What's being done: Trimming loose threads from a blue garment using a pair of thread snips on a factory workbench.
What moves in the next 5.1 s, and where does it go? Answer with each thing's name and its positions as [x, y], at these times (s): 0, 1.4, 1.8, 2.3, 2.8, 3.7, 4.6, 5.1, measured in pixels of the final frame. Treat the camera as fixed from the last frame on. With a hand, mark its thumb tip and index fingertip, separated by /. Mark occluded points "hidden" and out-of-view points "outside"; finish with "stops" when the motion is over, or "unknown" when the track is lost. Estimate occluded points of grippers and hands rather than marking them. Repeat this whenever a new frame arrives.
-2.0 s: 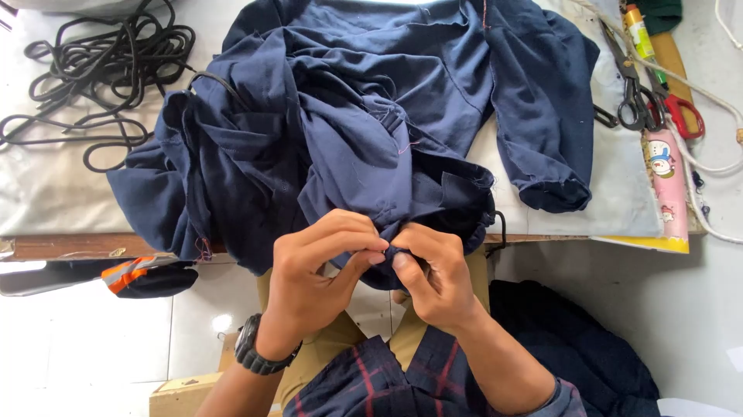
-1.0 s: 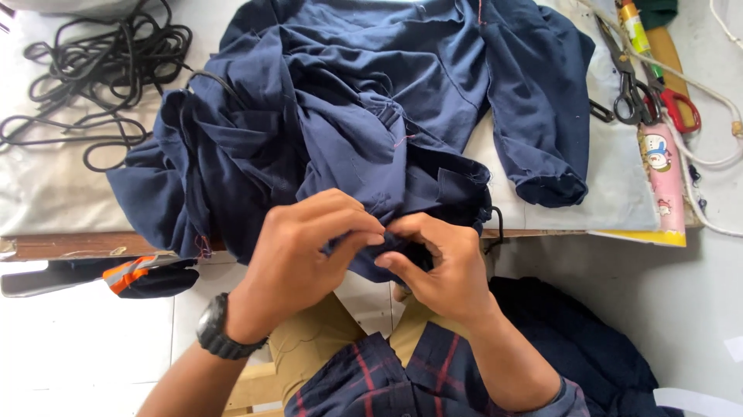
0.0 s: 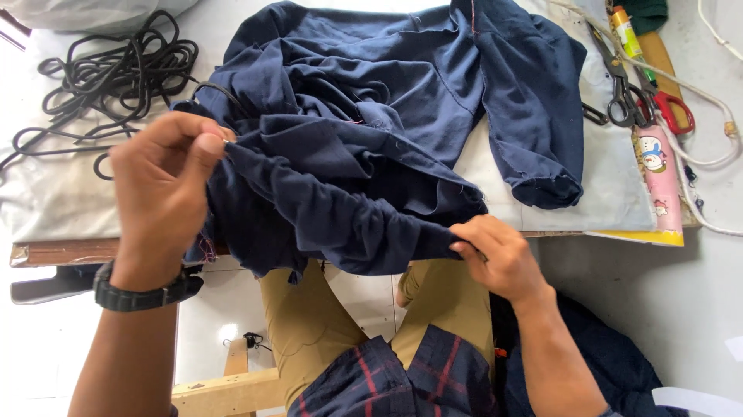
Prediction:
navy blue hooded garment: [358, 133] [364, 131] [364, 129] [369, 129] [372, 127] [369, 129] stops
left hand: [220, 132]/[226, 138] [235, 121]/[241, 138] [187, 104]/[197, 124] [205, 114]/[219, 132] [344, 159]/[348, 171] [388, 224]/[383, 234] [391, 244]/[390, 249] [379, 241]/[399, 239]
right hand: [456, 244]/[453, 234] [387, 205]/[396, 203] [413, 203]/[416, 199] [502, 205]/[494, 200] [379, 218]/[390, 219] [393, 243]/[383, 241] [391, 264]/[414, 247] [379, 248]/[390, 233]

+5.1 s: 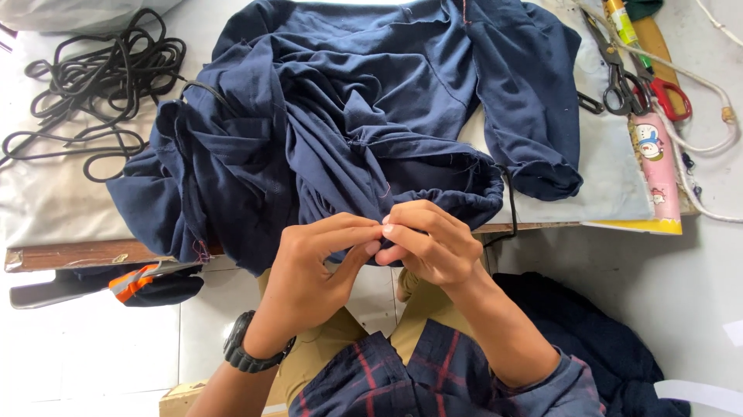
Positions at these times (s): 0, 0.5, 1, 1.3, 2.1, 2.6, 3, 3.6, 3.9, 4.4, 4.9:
left hand: [371, 239]/[391, 236] [375, 236]/[392, 235] [379, 236]/[385, 220] [377, 228]/[378, 223] [394, 249]/[383, 220] [392, 246]/[392, 242] [397, 244]/[389, 240] [395, 244]/[381, 239] [389, 240]/[385, 242] [380, 242]/[378, 225] [385, 231]/[382, 216]
right hand: [371, 246]/[382, 231] [383, 241]/[382, 231] [384, 238]/[384, 218] [387, 224]/[382, 214] [385, 213]/[386, 228] [380, 224]/[381, 241] [381, 220]/[381, 237] [398, 262]/[390, 237] [378, 261]/[390, 242] [379, 241]/[383, 220] [380, 237]/[384, 219]

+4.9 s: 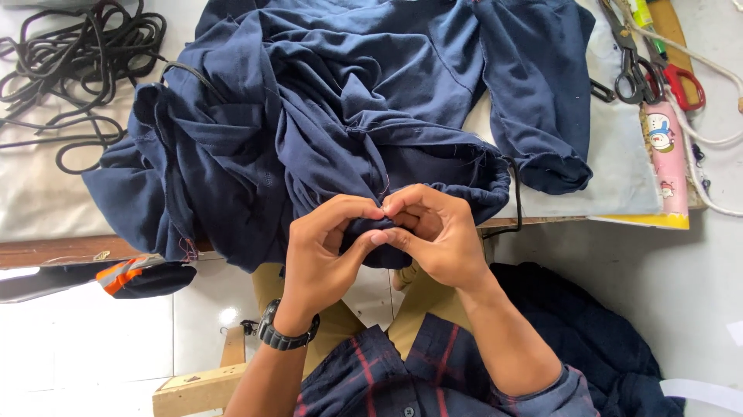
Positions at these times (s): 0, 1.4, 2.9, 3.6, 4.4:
left hand: [386, 229]/[383, 213] [378, 213]/[382, 199] [375, 208]/[378, 210] [382, 173]/[385, 159] [370, 79]/[365, 73]
right hand: [380, 233]/[385, 215] [374, 214]/[381, 208] [370, 212]/[378, 211] [376, 167]/[385, 157] [367, 177]/[366, 85]

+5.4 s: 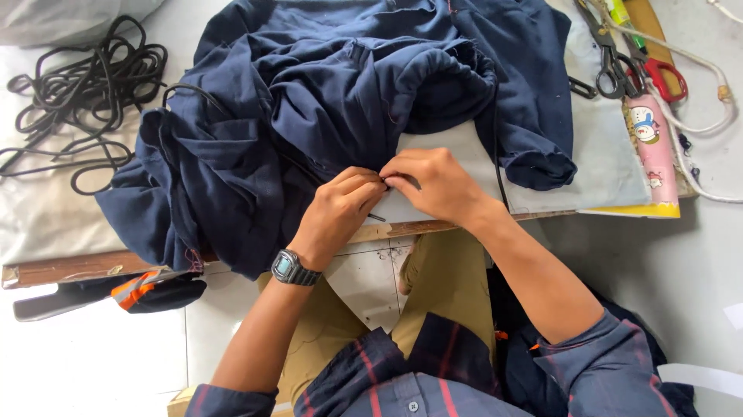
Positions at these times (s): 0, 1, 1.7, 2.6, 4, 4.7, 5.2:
left hand: [381, 187]/[382, 190] [382, 186]/[383, 188] [386, 189]/[385, 189] [387, 189]/[390, 185] [398, 188]/[401, 187] [413, 183]/[409, 168] [410, 188]/[406, 186]
right hand: [386, 178]/[384, 178] [392, 181]/[399, 190] [391, 181]/[402, 200] [391, 175]/[403, 201] [400, 175]/[411, 202] [413, 163]/[411, 188] [406, 177]/[418, 203]

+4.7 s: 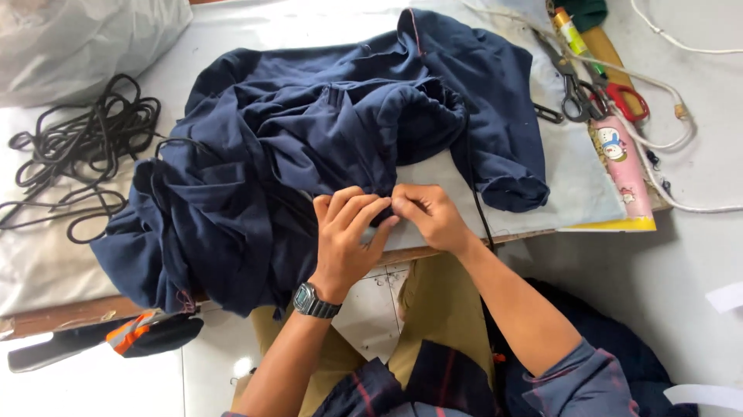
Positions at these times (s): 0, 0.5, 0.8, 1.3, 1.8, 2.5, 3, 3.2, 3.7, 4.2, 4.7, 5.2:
left hand: [396, 215]/[391, 201] [394, 219]/[390, 218] [384, 216]/[386, 213] [385, 221]/[385, 220] [378, 209]/[386, 213] [378, 226]/[378, 225] [386, 218]/[385, 217] [386, 219]/[385, 219] [385, 231]/[384, 226] [384, 230]/[387, 223] [383, 222]/[385, 221] [393, 225]/[395, 220]
right hand: [397, 195]/[397, 219] [390, 209]/[404, 233] [390, 203]/[401, 227] [385, 209]/[401, 236] [388, 203]/[402, 230] [385, 210]/[403, 234] [390, 203]/[397, 231] [391, 207]/[397, 232] [382, 213]/[399, 238] [385, 213]/[402, 239] [387, 208]/[399, 235] [398, 205]/[413, 231]

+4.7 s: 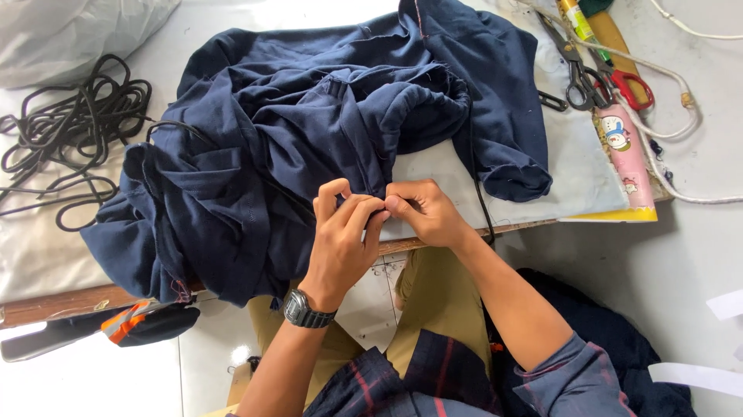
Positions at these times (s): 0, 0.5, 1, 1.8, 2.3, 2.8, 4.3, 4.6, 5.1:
left hand: [383, 207]/[385, 206] [393, 211]/[395, 206] [391, 201]/[392, 199] [391, 207]/[393, 201] [398, 217]/[395, 208] [400, 209]/[396, 206] [391, 209]/[387, 201] [387, 202]/[387, 200] [378, 200]/[379, 197]
right hand: [386, 194]/[398, 222] [398, 190]/[413, 217] [396, 189]/[399, 213] [392, 195]/[391, 200] [392, 198]/[388, 203] [390, 194]/[389, 202] [389, 193]/[386, 193] [387, 187]/[382, 183] [377, 207]/[380, 192]

